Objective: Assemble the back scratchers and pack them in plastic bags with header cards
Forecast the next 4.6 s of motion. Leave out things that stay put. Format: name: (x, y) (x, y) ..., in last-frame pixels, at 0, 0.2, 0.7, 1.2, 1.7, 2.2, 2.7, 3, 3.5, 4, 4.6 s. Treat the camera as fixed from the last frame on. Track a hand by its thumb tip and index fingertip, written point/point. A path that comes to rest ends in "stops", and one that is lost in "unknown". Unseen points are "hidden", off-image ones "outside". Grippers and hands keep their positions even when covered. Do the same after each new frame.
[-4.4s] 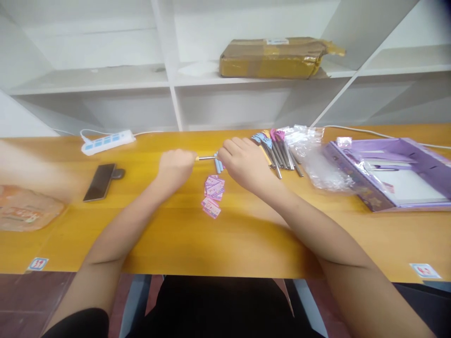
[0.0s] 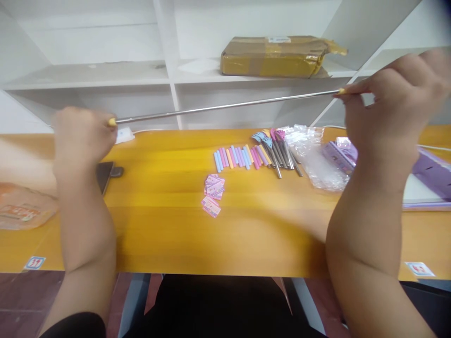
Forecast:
yellow telescopic back scratcher: (227, 106) (216, 127) (204, 156) (203, 157) (202, 157) (201, 150) (234, 130) (225, 122) (243, 110) (268, 120) (241, 124)
clear plastic bag: hidden hidden hidden hidden hidden (311, 143) (276, 88) (242, 106) (236, 89) (149, 45) (149, 65)
left hand: (106, 127)/(109, 134) (152, 143)/(155, 149) (183, 158)/(185, 166) (181, 160)/(184, 167) (182, 161)/(186, 167) (190, 159)/(188, 162) (247, 158)/(239, 159) (246, 152)/(237, 156) (248, 142)/(238, 149) (205, 95)/(197, 115) (196, 82)/(194, 110)
right hand: (325, 85)/(336, 99) (268, 111)/(274, 129) (226, 147)/(230, 162) (226, 150)/(227, 165) (295, 141)/(303, 141) (335, 143)/(335, 145) (278, 88)/(290, 88) (261, 82)/(259, 105) (243, 86)/(242, 108) (263, 116)/(263, 142) (242, 128)/(240, 145)

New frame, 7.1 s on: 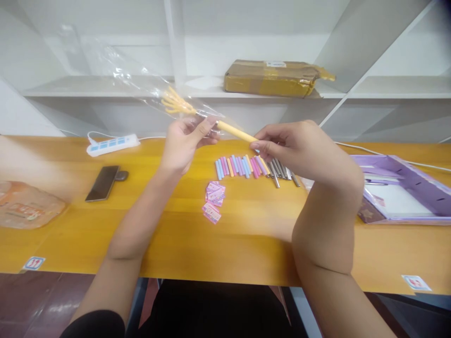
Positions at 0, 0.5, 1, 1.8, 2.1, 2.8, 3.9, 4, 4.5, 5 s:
yellow telescopic back scratcher: (215, 122) (213, 123) (207, 120) (202, 116) (201, 116) (199, 114) (182, 104) (180, 103) (202, 112) (204, 111)
clear plastic bag: (148, 86) (143, 96) (159, 106) (154, 76) (161, 80) (164, 79) (175, 97) (176, 98) (196, 103) (191, 96)
left hand: (219, 113)/(213, 124) (230, 121)/(218, 135) (232, 118)/(222, 132) (228, 117)/(220, 131) (226, 116)/(219, 133) (235, 121)/(223, 139) unknown
right hand: (251, 144)/(255, 154) (255, 139)/(255, 151) (243, 139)/(249, 151) (234, 147)/(241, 148) (239, 155)/(238, 144) (239, 154)/(229, 137) (234, 169)/(229, 129) (238, 157)/(229, 132) (237, 141)/(239, 145) (230, 140)/(235, 139)

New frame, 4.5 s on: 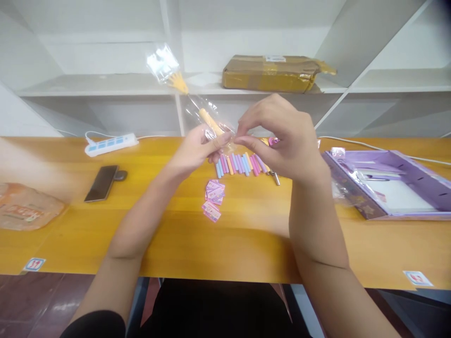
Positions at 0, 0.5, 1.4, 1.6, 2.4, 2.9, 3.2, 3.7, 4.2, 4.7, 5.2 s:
yellow telescopic back scratcher: (199, 109) (200, 108) (201, 108) (196, 106) (204, 113) (199, 135) (192, 174) (195, 184) stops
clear plastic bag: (192, 100) (186, 93) (182, 87) (177, 86) (185, 90) (187, 112) (192, 159) (196, 169) stops
left hand: (242, 131)/(229, 136) (246, 153)/(231, 137) (243, 149)/(237, 133) (239, 151)/(235, 129) (240, 158)/(233, 142) (205, 116)/(201, 118) (199, 130)/(187, 132) (198, 135)/(193, 141) (199, 131)/(193, 126) (197, 132)/(195, 131) (195, 133)/(197, 136)
right hand: (235, 138)/(237, 143) (228, 138)/(233, 137) (237, 137)/(254, 150) (237, 131)/(254, 147) (226, 148)/(247, 154) (214, 179)/(230, 176) (199, 208)/(203, 206) (217, 197)/(211, 186) (219, 197)/(222, 188) (215, 202)/(220, 190) (222, 181)/(224, 183)

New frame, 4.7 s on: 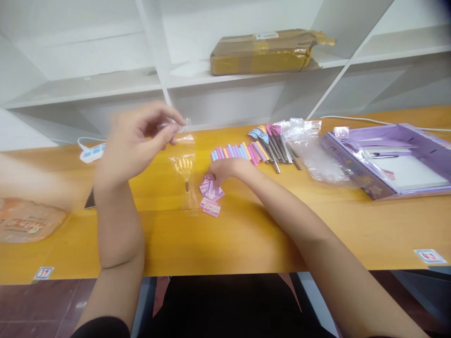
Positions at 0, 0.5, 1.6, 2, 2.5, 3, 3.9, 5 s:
clear plastic bag: (185, 169) (185, 169) (187, 174) (186, 176) stops
purple header card: (211, 183) (212, 180) (187, 123) (181, 133) (180, 138) (181, 147) (179, 155) (175, 160)
left hand: (182, 128)/(180, 127) (180, 130)/(182, 132) (190, 132)/(188, 124) (186, 127)/(189, 115) (184, 126)/(191, 113) (182, 118)/(193, 113) (180, 114)/(190, 110) (191, 142)/(195, 146)
right hand: (215, 197)/(219, 185) (219, 176)/(221, 177) (202, 128)/(195, 120) (202, 132)/(191, 131) (206, 133)/(196, 138) (207, 138)/(188, 138) (203, 148)/(191, 150) (201, 146)/(195, 152)

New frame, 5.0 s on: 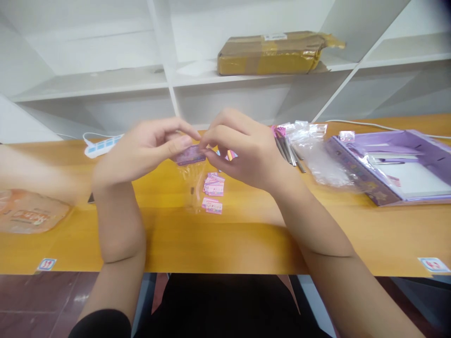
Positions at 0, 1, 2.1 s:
left hand: (199, 140)/(202, 144) (198, 159)/(192, 165) (197, 162)/(194, 158)
right hand: (208, 145)/(201, 150) (200, 160)/(199, 160) (201, 156)/(216, 159)

